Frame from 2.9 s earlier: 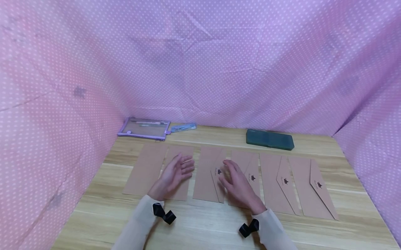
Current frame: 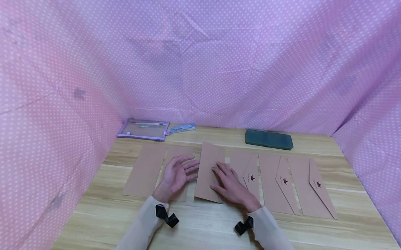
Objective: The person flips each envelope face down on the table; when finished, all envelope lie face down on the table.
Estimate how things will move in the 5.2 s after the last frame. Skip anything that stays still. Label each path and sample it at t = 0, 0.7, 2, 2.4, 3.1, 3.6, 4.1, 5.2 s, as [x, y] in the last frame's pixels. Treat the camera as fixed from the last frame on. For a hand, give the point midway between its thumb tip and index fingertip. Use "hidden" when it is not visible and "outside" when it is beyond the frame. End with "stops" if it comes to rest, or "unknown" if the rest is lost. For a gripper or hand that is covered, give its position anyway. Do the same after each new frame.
brown kraft paper envelope: [211, 172] [210, 171] [208, 171] [210, 171] [216, 171] [220, 172] stops
left hand: [187, 158] [187, 157] [191, 156] [195, 157] [202, 161] [205, 163] [206, 166] [209, 172]
right hand: [210, 178] [204, 173] [205, 164] [209, 164] [217, 163] [222, 163] [226, 167] [230, 167]

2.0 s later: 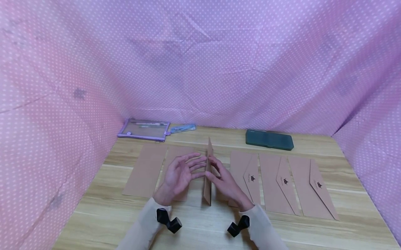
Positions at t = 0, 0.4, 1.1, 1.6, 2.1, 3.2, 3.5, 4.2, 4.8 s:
brown kraft paper envelope: [209, 172] [210, 171] [217, 171] [221, 172] [223, 174] [222, 171] [222, 171] [212, 172] [208, 175]
left hand: [191, 156] [195, 157] [203, 161] [206, 163] [206, 166] [209, 172] [209, 173] [200, 172] [195, 176]
right hand: [205, 165] [209, 164] [217, 163] [222, 163] [227, 168] [231, 167] [230, 167] [221, 174] [216, 177]

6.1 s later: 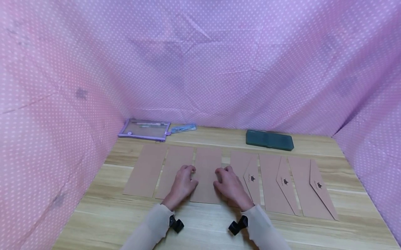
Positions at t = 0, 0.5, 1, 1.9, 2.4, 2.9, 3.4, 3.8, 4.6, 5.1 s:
left hand: [194, 178] [201, 171] [216, 172] [233, 176] [235, 175] [230, 170] [228, 170] stops
right hand: [214, 179] [222, 176] [242, 174] [256, 181] [254, 185] [254, 185] [254, 185] [255, 185] [249, 183] [245, 181]

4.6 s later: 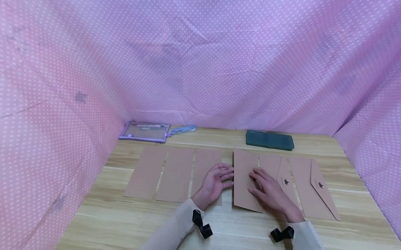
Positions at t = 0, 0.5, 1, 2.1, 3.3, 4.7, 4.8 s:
left hand: [227, 170] [227, 168] [227, 167] [227, 165] [234, 170] [234, 174] [234, 174]
right hand: [249, 184] [245, 182] [243, 180] [240, 174] [245, 173] [257, 173] [258, 173]

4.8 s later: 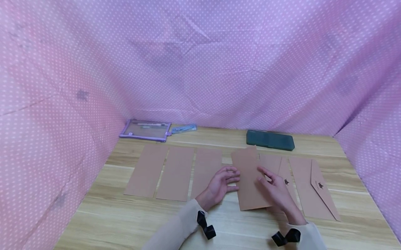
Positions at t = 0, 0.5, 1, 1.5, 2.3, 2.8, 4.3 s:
brown kraft paper envelope: [250, 178] [251, 177] [248, 177] [242, 178] stops
right hand: [258, 173] [260, 172] [259, 174] [253, 179] [250, 177] [250, 178] [248, 180]

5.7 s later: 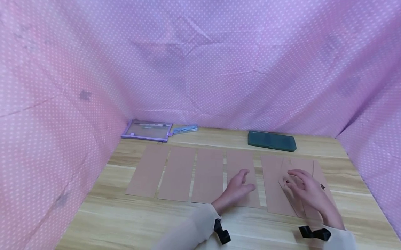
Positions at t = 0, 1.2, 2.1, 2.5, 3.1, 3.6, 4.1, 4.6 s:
left hand: [253, 179] [274, 182] [269, 175] stops
right hand: [288, 180] [293, 187] [291, 191] [291, 190] [291, 190] [292, 190] [290, 182] [281, 182]

